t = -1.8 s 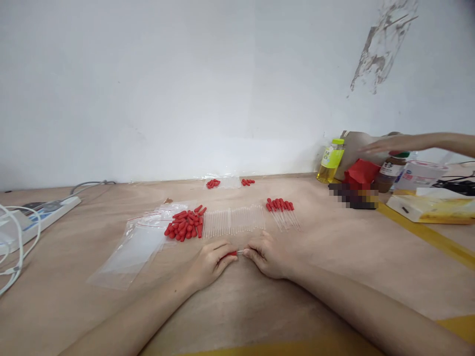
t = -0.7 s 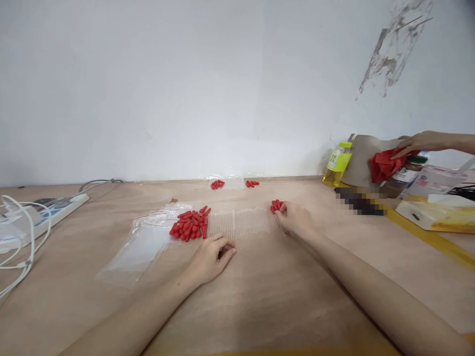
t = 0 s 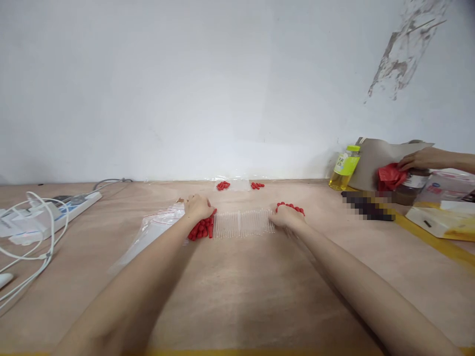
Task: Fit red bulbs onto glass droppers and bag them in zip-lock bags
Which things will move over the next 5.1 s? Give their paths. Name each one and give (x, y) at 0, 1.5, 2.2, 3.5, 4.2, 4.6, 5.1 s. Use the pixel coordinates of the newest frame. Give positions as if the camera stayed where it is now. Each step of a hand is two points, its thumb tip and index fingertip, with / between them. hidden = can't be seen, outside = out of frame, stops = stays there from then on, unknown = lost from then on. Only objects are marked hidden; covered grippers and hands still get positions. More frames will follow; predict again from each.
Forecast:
red rubber bulb: hidden (234, 242) (237, 245) (269, 204) (273, 209) stops
clear glass dropper tube: hidden (253, 240) (248, 244) (278, 214) hidden hidden hidden
left hand: (216, 208)/(210, 210) (238, 245)/(241, 244) (241, 247)/(245, 249) (238, 250)/(242, 242) (238, 249)/(241, 251) (238, 250)/(241, 250) (235, 243)/(236, 243)
right hand: (276, 219)/(276, 219) (262, 242)/(256, 244) (257, 244)/(250, 246) (280, 217)/(280, 222) (275, 211)/(279, 213) (274, 215)/(275, 218) (271, 216)/(274, 218)

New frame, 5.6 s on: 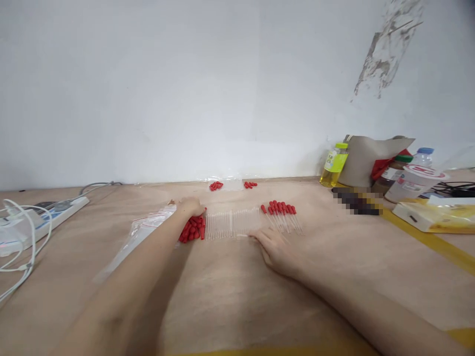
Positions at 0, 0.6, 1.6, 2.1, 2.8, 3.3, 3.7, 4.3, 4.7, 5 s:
red rubber bulb: hidden (229, 239) (234, 255) (232, 259) (268, 201) (291, 209) (294, 208) (340, 227) stops
clear glass dropper tube: (246, 235) (250, 236) (244, 252) (242, 257) (276, 212) (292, 218) (306, 225) (330, 236) stops
left hand: (207, 208)/(200, 209) (229, 243)/(233, 236) (237, 256)/(240, 261) (237, 262)/(239, 265) (232, 254)/(235, 241) (234, 255)/(236, 255) (233, 255)/(236, 254) (233, 255)/(237, 254) (233, 255)/(236, 254) (225, 241)/(224, 245)
right hand: (261, 242)/(249, 237) (259, 240)/(253, 242) (255, 247)/(246, 249) (248, 256)/(247, 263) (278, 216)/(277, 220) (292, 213)/(292, 214) (293, 210)/(292, 211) (261, 218)/(261, 218) (267, 211)/(266, 217) (287, 213)/(285, 216)

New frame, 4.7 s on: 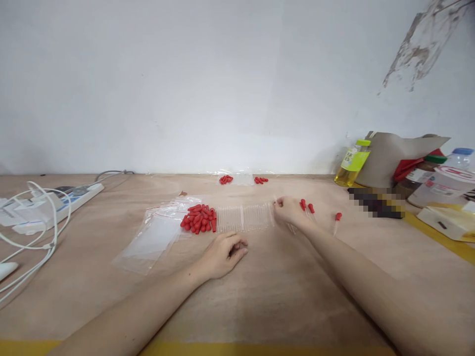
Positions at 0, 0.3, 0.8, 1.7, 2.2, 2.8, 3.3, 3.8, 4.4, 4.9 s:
red rubber bulb: hidden hidden hidden (239, 238) (248, 244) (247, 239) (249, 248) (247, 249) (302, 199) hidden
clear glass dropper tube: hidden hidden (283, 219) (282, 220) (263, 238) (262, 239) (259, 246) (256, 249) (309, 208) hidden
left hand: (245, 249)/(248, 248) (237, 235)/(236, 238) (214, 205)/(211, 208) (242, 239)/(249, 232) (249, 247)/(245, 243) (250, 246)/(252, 238) (252, 250)/(256, 254) (252, 252)/(258, 251) (243, 247)/(251, 249) (243, 248)/(250, 249)
right hand: (279, 207)/(279, 212) (302, 210)/(299, 213) (289, 223)/(287, 225) (285, 226)/(281, 226) (271, 243)/(265, 242) (269, 244)/(265, 245) (266, 245)/(260, 248) (262, 249)/(255, 252) (306, 207)/(305, 205) unknown

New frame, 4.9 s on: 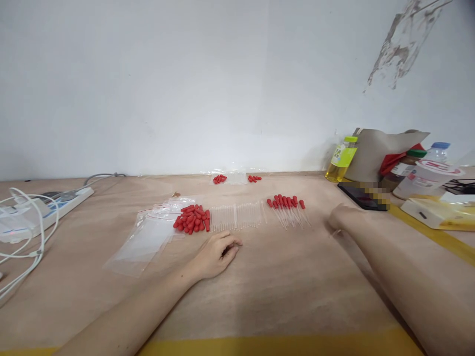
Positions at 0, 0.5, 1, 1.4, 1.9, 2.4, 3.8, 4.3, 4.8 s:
red rubber bulb: (332, 213) (322, 208) (307, 203) (309, 203) (303, 204) stops
left hand: (236, 247)/(243, 247) (236, 247)/(243, 248) (236, 248)/(244, 247) (236, 249)/(244, 247) (203, 206)/(199, 209) (212, 211)/(207, 210) (239, 239)/(242, 241) (241, 245)/(242, 249) (241, 244)/(243, 245)

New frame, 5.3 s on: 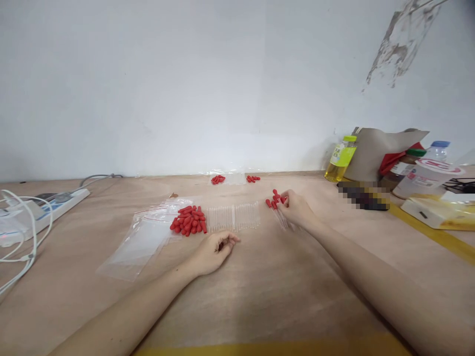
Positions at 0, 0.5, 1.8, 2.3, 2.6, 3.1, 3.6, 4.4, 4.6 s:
red rubber bulb: hidden hidden (207, 229) (239, 243) (237, 242) (236, 248) (234, 254) (279, 199) (279, 198)
clear glass dropper tube: hidden hidden (265, 217) (252, 232) (249, 238) (248, 245) (247, 252) (286, 208) (285, 206)
left hand: (232, 243)/(240, 243) (238, 252)/(238, 255) (205, 228)/(210, 230) (240, 245)/(246, 243) (240, 244)/(241, 248) (241, 249)/(242, 254) (242, 256)/(240, 258) (238, 248)/(240, 245) (238, 248)/(240, 247)
right hand: (280, 202)/(280, 199) (270, 207)/(274, 209) (269, 226)/(265, 215) (262, 236)/(255, 235) (259, 241)/(253, 241) (260, 244)/(250, 245) (254, 251)/(251, 256) (280, 207)/(283, 217) (280, 204)/(283, 212)

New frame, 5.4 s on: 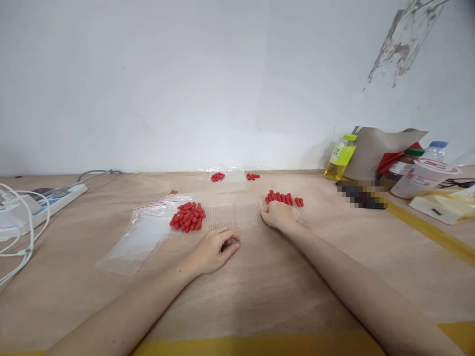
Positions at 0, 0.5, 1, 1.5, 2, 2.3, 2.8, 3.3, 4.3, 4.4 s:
red rubber bulb: hidden hidden hidden (224, 210) (238, 231) (236, 229) (239, 240) (240, 248) (283, 197) (279, 198)
clear glass dropper tube: hidden (257, 213) (260, 225) (264, 214) (250, 231) (250, 231) (250, 238) (248, 247) (289, 205) hidden
left hand: (238, 244)/(240, 242) (182, 201)/(178, 203) (192, 203)/(185, 206) (228, 211)/(225, 201) (240, 235)/(232, 232) (240, 233)/(238, 227) (245, 242)/(246, 248) (242, 249)/(247, 250) (239, 242)/(242, 241) (239, 241)/(241, 241)
right hand: (264, 208)/(269, 213) (259, 213)/(263, 216) (262, 224)/(267, 228) (266, 220)/(262, 217) (260, 235)/(257, 236) (260, 235)/(257, 237) (260, 235)/(256, 239) (254, 244)/(255, 253) (280, 198)/(283, 196) (276, 200)/(277, 201)

